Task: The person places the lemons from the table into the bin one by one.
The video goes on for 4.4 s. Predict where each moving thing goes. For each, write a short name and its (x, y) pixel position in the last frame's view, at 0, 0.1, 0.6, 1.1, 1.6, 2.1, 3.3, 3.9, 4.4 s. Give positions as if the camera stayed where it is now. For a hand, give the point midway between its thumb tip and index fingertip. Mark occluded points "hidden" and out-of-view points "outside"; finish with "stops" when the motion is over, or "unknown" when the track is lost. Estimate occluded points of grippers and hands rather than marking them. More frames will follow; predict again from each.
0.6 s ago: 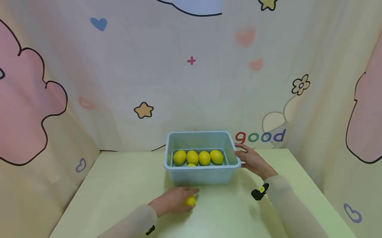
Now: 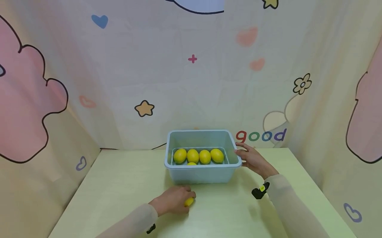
yellow lemon: (188, 201) (188, 201) (188, 200) (192, 189) (192, 181) (192, 176) (192, 156) (190, 143) (190, 137)
left hand: (193, 198) (193, 200) (193, 197) (197, 187) (196, 181) (198, 174) (198, 155) (198, 144) (197, 138)

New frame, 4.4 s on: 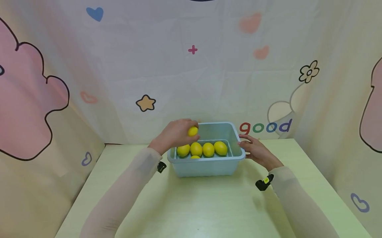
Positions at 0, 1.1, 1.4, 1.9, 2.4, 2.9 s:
yellow lemon: (192, 132) (194, 122) (193, 123) (190, 133) (188, 136) (187, 153)
left hand: (200, 133) (203, 124) (202, 126) (199, 135) stops

